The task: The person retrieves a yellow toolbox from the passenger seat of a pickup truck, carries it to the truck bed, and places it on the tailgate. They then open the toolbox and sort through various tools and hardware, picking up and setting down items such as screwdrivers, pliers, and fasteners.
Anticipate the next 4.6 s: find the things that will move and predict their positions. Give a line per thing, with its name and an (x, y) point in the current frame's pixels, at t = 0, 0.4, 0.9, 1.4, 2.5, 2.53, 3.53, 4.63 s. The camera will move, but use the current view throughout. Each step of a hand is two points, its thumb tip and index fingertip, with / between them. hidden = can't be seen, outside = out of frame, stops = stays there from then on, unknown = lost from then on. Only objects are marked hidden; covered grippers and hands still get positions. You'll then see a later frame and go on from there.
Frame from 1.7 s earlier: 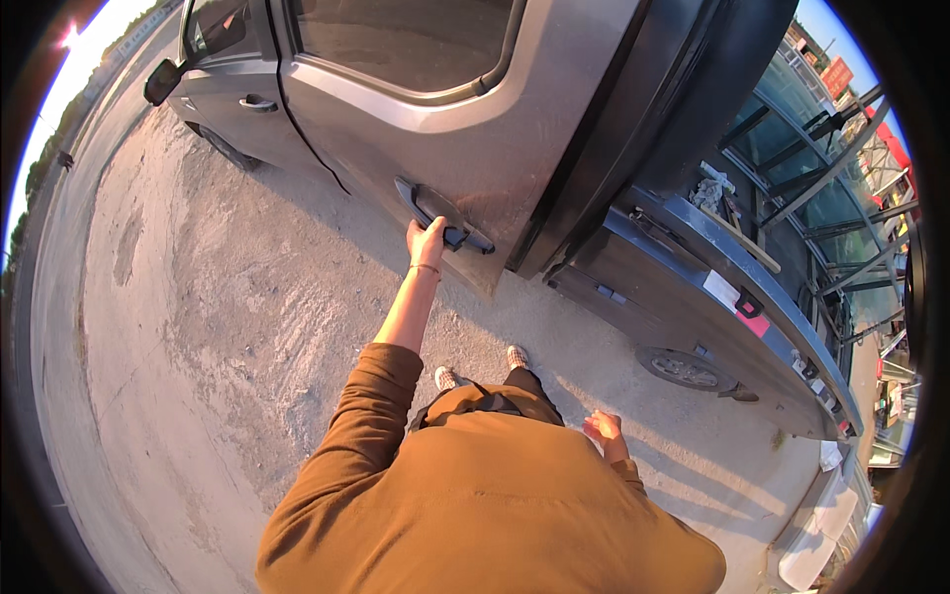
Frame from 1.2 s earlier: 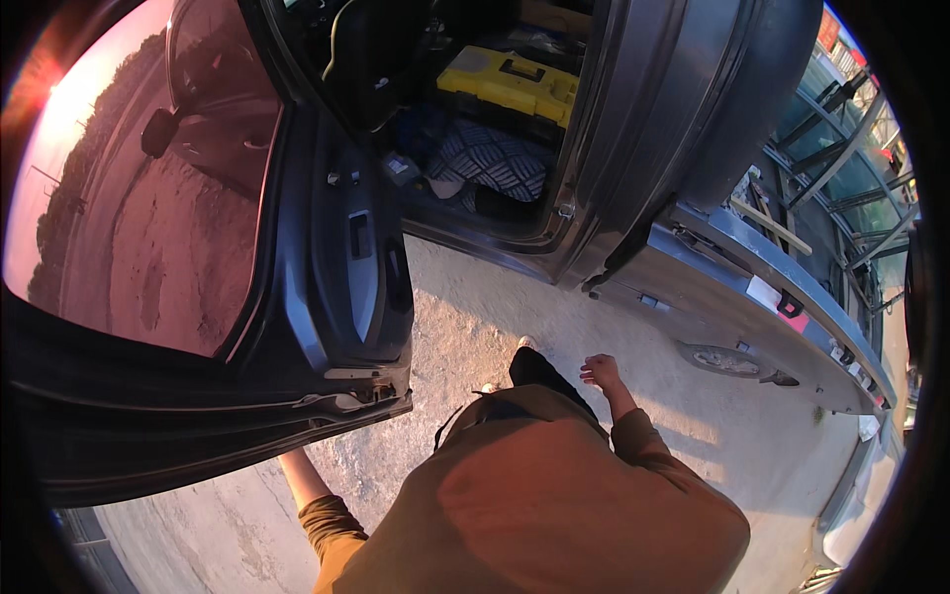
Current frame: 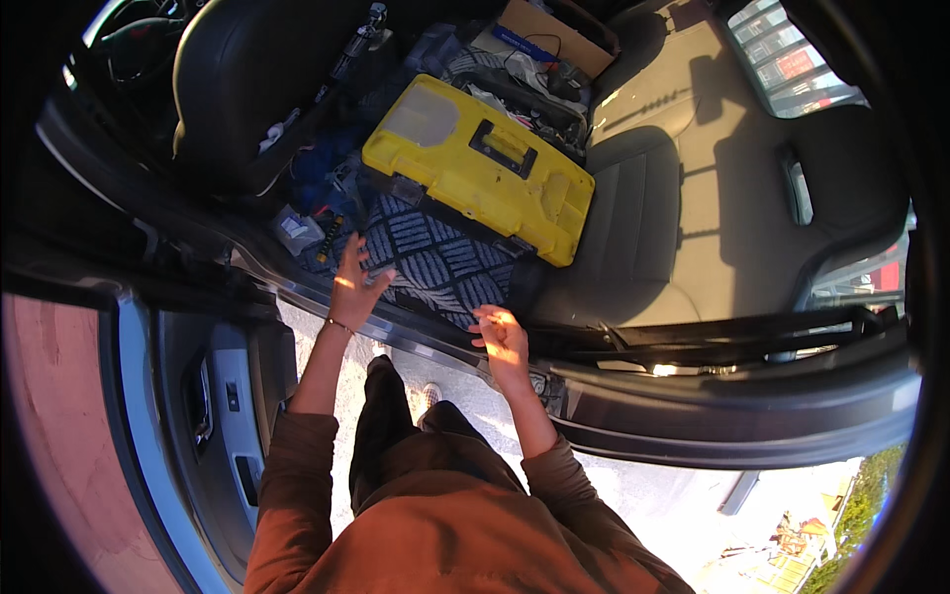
yellow-lidded toolbox: (479, 169) (478, 163) (477, 168) (481, 146) (488, 119) stops
worn tape measure: hidden hidden hidden (416, 159) (409, 179) (411, 180) (390, 179) (391, 186)
left hand: (390, 276)/(355, 236) (399, 188)/(374, 142) (388, 207)/(363, 169) (408, 149)/(368, 99) (393, 175)/(388, 156) (402, 176)/(399, 160) (397, 190)/(401, 178) (352, 270)/(356, 257)
right hand: (480, 321)/(480, 310) (508, 250)/(517, 246) (503, 270)/(514, 258) (572, 214)/(572, 206) (512, 205)/(510, 196) (506, 205)/(504, 197) (467, 160)/(464, 153) (460, 176)/(474, 179)

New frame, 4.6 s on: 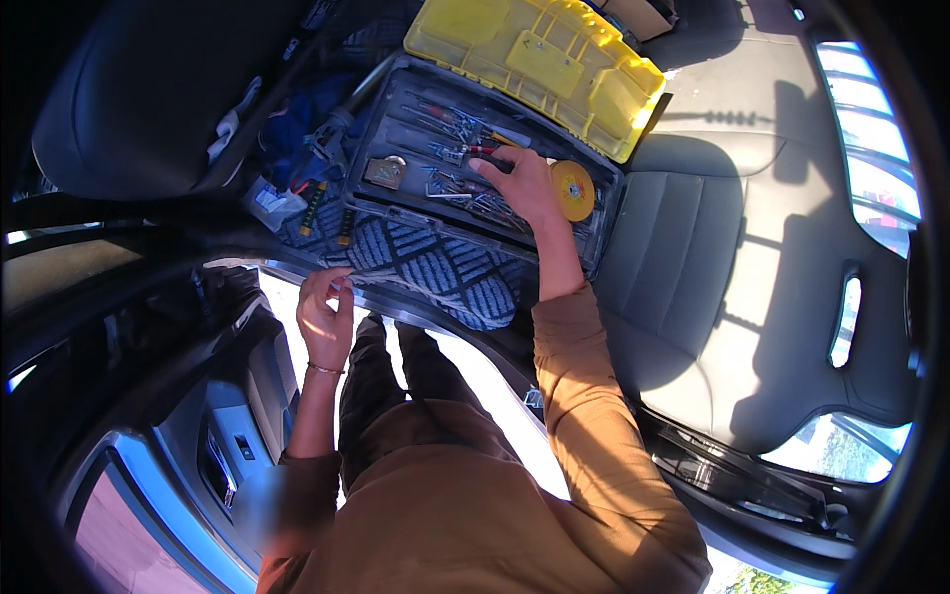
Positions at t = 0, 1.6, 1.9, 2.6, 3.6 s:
black tool tray: (478, 166) (417, 473) (419, 503) (592, 517) (628, 527)
left hand: (344, 286)/(348, 273) (374, 541)/(349, 534) (382, 567)/(361, 563) (556, 560)/(542, 549) (688, 497)/(689, 492)
right hand: (474, 165)/(491, 164) (413, 510)/(403, 496) (417, 543)/(405, 526) (579, 533)/(583, 523) (633, 526)/(625, 531)

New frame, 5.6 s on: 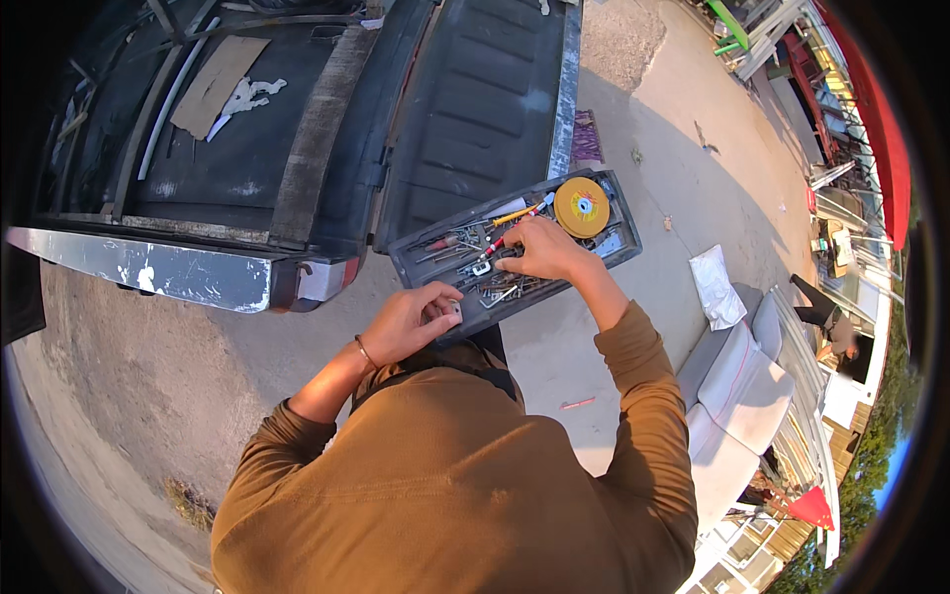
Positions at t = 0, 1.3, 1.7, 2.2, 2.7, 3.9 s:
black tool tray: (512, 249) (478, 170) stops
yellow cutting disc: (582, 206) (490, 99) (497, 65) (524, 45) stops
yellow cutting disc: hidden hidden (491, 103) (491, 103) (483, 93) (500, 33)
left hand: (451, 320)/(456, 303) (526, 291)/(513, 285) (556, 240)/(542, 237) (526, 219)/(513, 216) (524, 214)/(511, 213) (463, 180)/(457, 181)
right hand: (504, 267)/(518, 255) (500, 114)/(479, 91) (488, 52)/(482, 49) (504, 25)/(498, 13) (498, 100)/(486, 90) (477, 107)/(469, 105)

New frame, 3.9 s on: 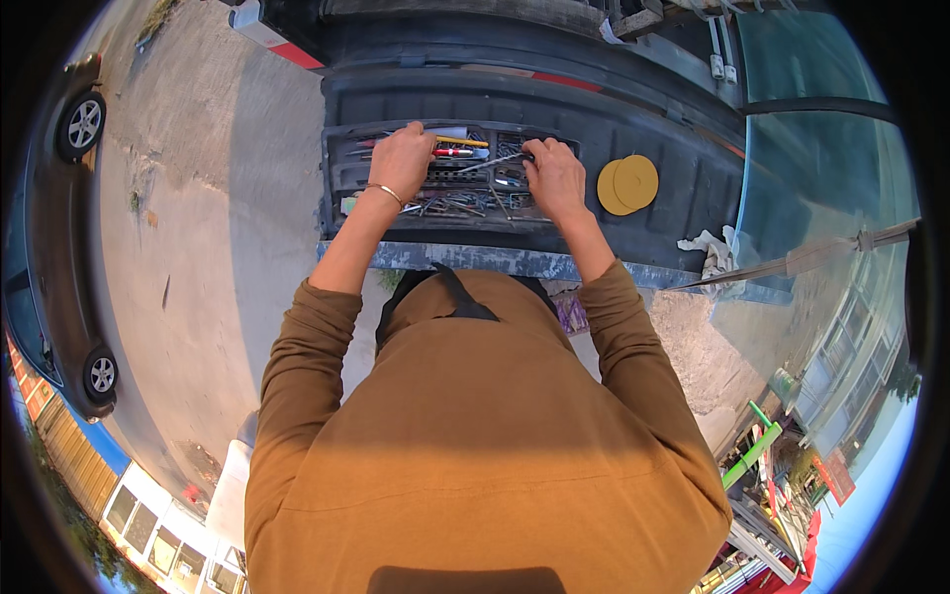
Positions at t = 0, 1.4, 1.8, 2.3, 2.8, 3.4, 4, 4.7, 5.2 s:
yellow pencil: (460, 141) (464, 142) (475, 147) (432, 127) (387, 128) (407, 158) (384, 157) stops
thin metal rod: (493, 162) (504, 157) (519, 145) (513, 150) hidden hidden hidden hidden hidden
left hand: (430, 155)/(428, 149) (438, 143)/(441, 133) (452, 144)/(455, 137) (430, 142)/(427, 132) (371, 144)/(372, 140) (398, 162)/(395, 147) (432, 143)/(454, 162) (428, 154)/(447, 172) (434, 159)/(453, 176)
right hand: (527, 160)/(527, 150) (539, 175)/(542, 172) (567, 173)/(570, 169) (563, 174)/(565, 171) (508, 197)/(511, 194) (492, 145)/(481, 136) (482, 146)/(482, 140) stops

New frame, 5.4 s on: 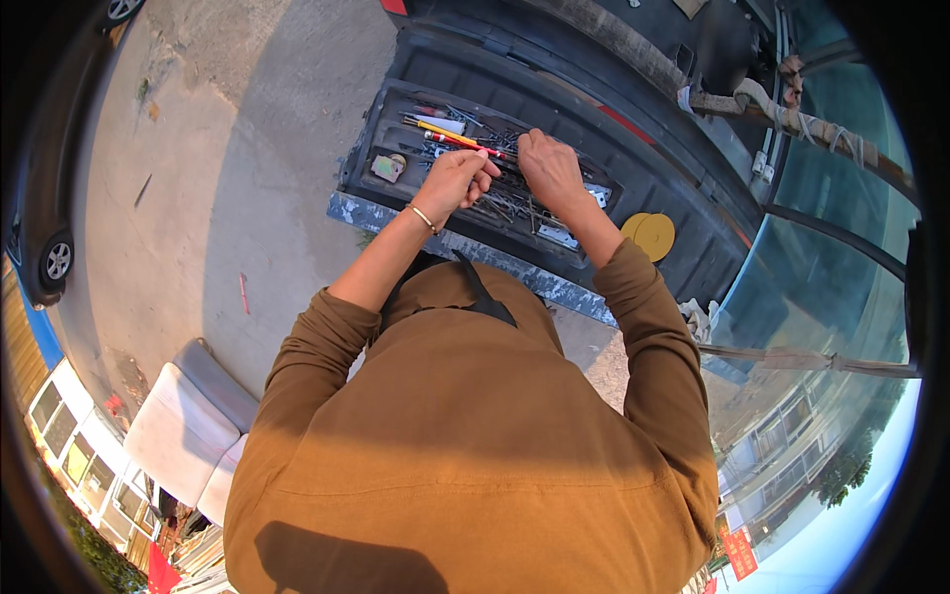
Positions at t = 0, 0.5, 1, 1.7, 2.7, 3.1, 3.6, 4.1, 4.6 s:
yellow pencil: (442, 132) (442, 132) (442, 132) (442, 132) (442, 132) (442, 132) (442, 132) (449, 131) (507, 139)
white plastic nozzle: (444, 125) (444, 125) (444, 125) (444, 125) (444, 125) (446, 124) (507, 138) hidden hidden
left hand: (484, 152)/(497, 174) (487, 157)/(498, 180) (489, 155)/(499, 179) (472, 158)/(476, 186) (456, 160)/(463, 188) (446, 144)/(456, 176) (420, 150)/(422, 155) (434, 147)/(435, 133) (437, 141)/(448, 121)
right hand: (529, 155)/(529, 151) (519, 155)/(530, 156) (525, 163)/(533, 166) (524, 155)/(536, 156) (518, 145)/(532, 154) (465, 142)/(477, 131) (523, 153)/(530, 141) (479, 149)/(486, 142) (545, 163)/(552, 157)

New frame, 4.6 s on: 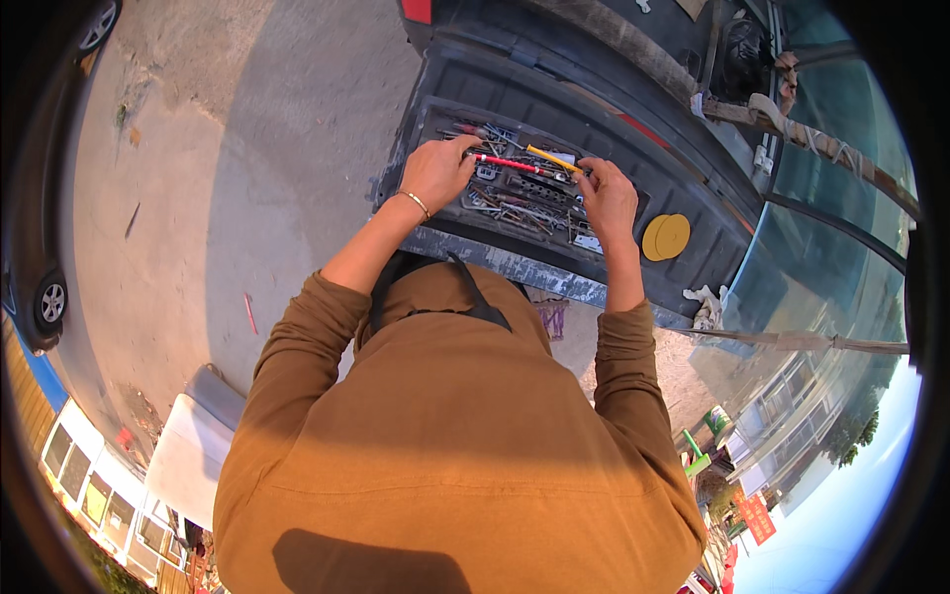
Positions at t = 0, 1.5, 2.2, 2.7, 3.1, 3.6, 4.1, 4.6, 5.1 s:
red-handled glass cutter: (514, 165) (487, 135) (511, 145) (525, 151) stops
small silver latch: (487, 172) (487, 172) (487, 172) (487, 172) (487, 172) (487, 172) (485, 171) (474, 198) hidden
left hand: (472, 157)/(480, 135) (451, 151)/(455, 144) (462, 158)/(469, 149) (459, 155)/(462, 147) (458, 153)/(465, 145) (466, 136)/(479, 162) (459, 179)/(459, 170) (455, 173)/(451, 163) (482, 179)/(482, 170)
right hand: (578, 175)/(584, 169) (488, 145)/(494, 140) (514, 150)/(525, 142) (483, 153)/(488, 150) (474, 151)/(479, 150) (510, 159)/(515, 158) (494, 182)/(500, 175) (487, 202)/(491, 202) (495, 210)/(498, 205)

